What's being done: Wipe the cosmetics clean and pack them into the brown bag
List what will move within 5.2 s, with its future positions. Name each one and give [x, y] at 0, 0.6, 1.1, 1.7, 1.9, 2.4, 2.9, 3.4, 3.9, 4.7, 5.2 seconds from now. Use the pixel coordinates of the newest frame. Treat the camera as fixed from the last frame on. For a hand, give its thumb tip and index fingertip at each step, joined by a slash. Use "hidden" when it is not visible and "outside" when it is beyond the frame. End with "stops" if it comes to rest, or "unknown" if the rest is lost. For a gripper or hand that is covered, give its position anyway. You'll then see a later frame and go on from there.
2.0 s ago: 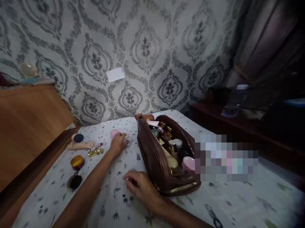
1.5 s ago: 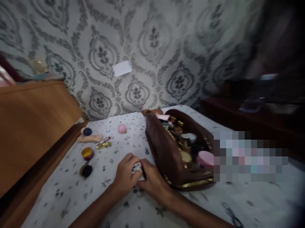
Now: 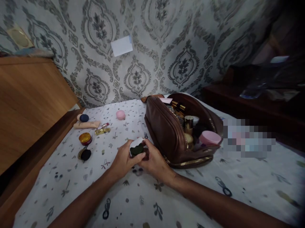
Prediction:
small jar with dark green lid: [138, 150] [139, 144] [140, 147] [135, 152] [132, 151] [138, 151] [136, 145] [136, 149] [136, 149] [142, 157] [138, 152]
white wipe: [136, 143] [133, 141] [134, 138] [134, 143] [130, 139] [132, 146] [130, 138] [130, 146] [125, 144] [140, 153] [134, 148]
left hand: [144, 151]/[139, 148] [134, 143]/[133, 149] [132, 143]/[135, 133] [128, 139]/[139, 141] [126, 137]/[135, 136] [144, 155]/[140, 142] [133, 143]/[136, 135] [128, 140]/[138, 142] [127, 139]/[129, 138] [140, 153]/[147, 151] [131, 141]/[135, 142]
right hand: [136, 158]/[137, 146] [137, 149]/[137, 137] [133, 152]/[135, 139] [131, 161]/[130, 144] [132, 156]/[130, 141] [136, 159]/[132, 145] [138, 149]/[134, 138] [135, 153]/[136, 142] [133, 157]/[134, 143] [136, 164]/[134, 156] [133, 160]/[138, 148]

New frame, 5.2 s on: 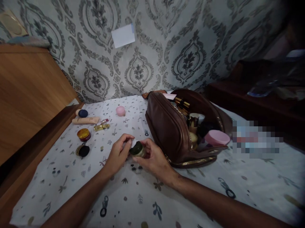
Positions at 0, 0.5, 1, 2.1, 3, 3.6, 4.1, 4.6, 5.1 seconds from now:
small jar with dark green lid: [138, 150] [136, 145] [138, 148] [137, 145] [137, 146] [134, 155] [221, 153] [205, 110] [194, 116]
white wipe: [134, 146] [129, 141] [136, 145] [131, 148] [133, 147] [129, 138] [148, 137] [195, 152] [195, 151]
left hand: [131, 139]/[135, 139] [129, 138]/[130, 134] [133, 146]/[139, 139] [137, 151]/[139, 138] [133, 147]/[139, 138] [131, 139]/[133, 152] [154, 138]/[157, 131] [179, 152]/[201, 131] [179, 150]/[200, 131]
right hand: [132, 158]/[138, 146] [141, 144]/[136, 134] [141, 146]/[137, 140] [142, 141]/[136, 143] [138, 148]/[139, 143] [134, 164]/[128, 150] [215, 172]/[200, 136] [206, 119]/[203, 115] [198, 124]/[192, 123]

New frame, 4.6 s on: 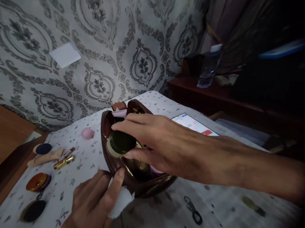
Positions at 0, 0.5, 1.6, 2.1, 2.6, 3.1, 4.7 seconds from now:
small jar with dark green lid: [121, 144] [121, 146] [118, 141] [117, 138] [118, 137] [115, 137] [115, 137]
left hand: [114, 199]/[121, 172] [113, 196]/[120, 173] [105, 193]/[124, 171] [105, 190]/[123, 173] [106, 189]/[122, 167] [104, 191]/[119, 168] [108, 191]/[118, 175]
right hand: [125, 153]/[118, 151] [131, 152]/[126, 152] [132, 162]/[131, 160] [129, 159]/[133, 158] [137, 168]/[139, 163] [141, 166]/[145, 163] [129, 170]/[131, 167]

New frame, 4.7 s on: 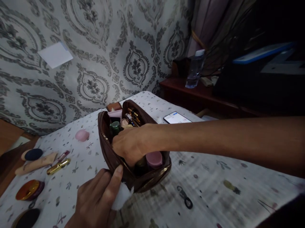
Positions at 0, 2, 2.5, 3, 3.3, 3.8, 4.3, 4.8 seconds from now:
white wipe: [122, 196] hidden [98, 202] [17, 178] outside [7, 180] [24, 179] [41, 172]
pink lip gloss tube: [61, 158] [61, 158] [61, 158] [61, 158] [61, 158] [61, 158] [61, 158] [66, 164]
left hand: [108, 188]/[118, 171] [114, 191]/[122, 169] [96, 202]/[96, 176] [12, 186]/[20, 171] outside [34, 182]/[35, 178] [27, 178]/[34, 178] [62, 157]/[66, 152]

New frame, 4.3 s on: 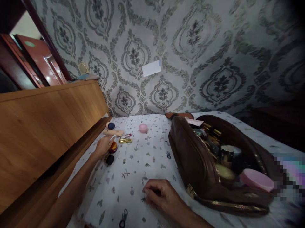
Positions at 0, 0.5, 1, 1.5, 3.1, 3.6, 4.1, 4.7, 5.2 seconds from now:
white wipe: [112, 137] [125, 138] [143, 140] [148, 155] [160, 181] [153, 171] [159, 169] [187, 221] [132, 171]
gold cosmetic tube: [125, 141] [125, 141] [125, 141] [125, 141] [125, 141] [125, 141] [125, 141] [125, 141] [135, 157]
pink lip gloss tube: [126, 136] [134, 142] [145, 151] [151, 170] [150, 166] [147, 166] [153, 166] [207, 226] [157, 220]
left hand: [114, 137]/[114, 140] [129, 136]/[130, 134] [148, 142]/[147, 139] [154, 155]/[150, 160] [169, 171]/[164, 175] [165, 173]/[160, 176] [172, 173]/[168, 176] outside [131, 172]/[132, 168]
right hand: [143, 191]/[147, 201] [146, 195]/[147, 200] [156, 173]/[150, 162] [151, 176]/[153, 171] [283, 187]/[255, 181] [302, 179]/outside [290, 186]/[272, 185] [226, 224]/[215, 218] [186, 204]/[180, 207]

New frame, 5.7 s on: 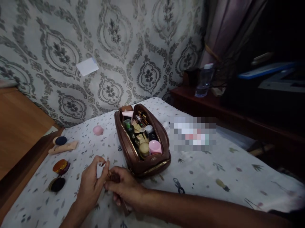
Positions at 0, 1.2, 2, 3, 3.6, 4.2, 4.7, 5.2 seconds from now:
white wipe: [100, 169] [94, 163] [83, 166] [97, 169] [95, 166] [85, 159] [84, 161] [84, 166]
gold cosmetic tube: [108, 177] [103, 169] [105, 171] [106, 160] [107, 165] [100, 169] [101, 159] [107, 159]
left hand: [108, 163]/[104, 169] [96, 161]/[101, 153] [80, 152]/[93, 152] [105, 163]/[105, 154] [99, 162]/[99, 168] [88, 154]/[87, 160] [83, 153]/[87, 148] [91, 164]/[95, 154]
right hand: [103, 187]/[107, 182] [95, 177]/[97, 178] [100, 180]/[101, 181] [103, 175]/[101, 173] [97, 164]/[100, 162] [91, 174]/[96, 171] [93, 168]/[98, 162] [94, 166]/[103, 162]

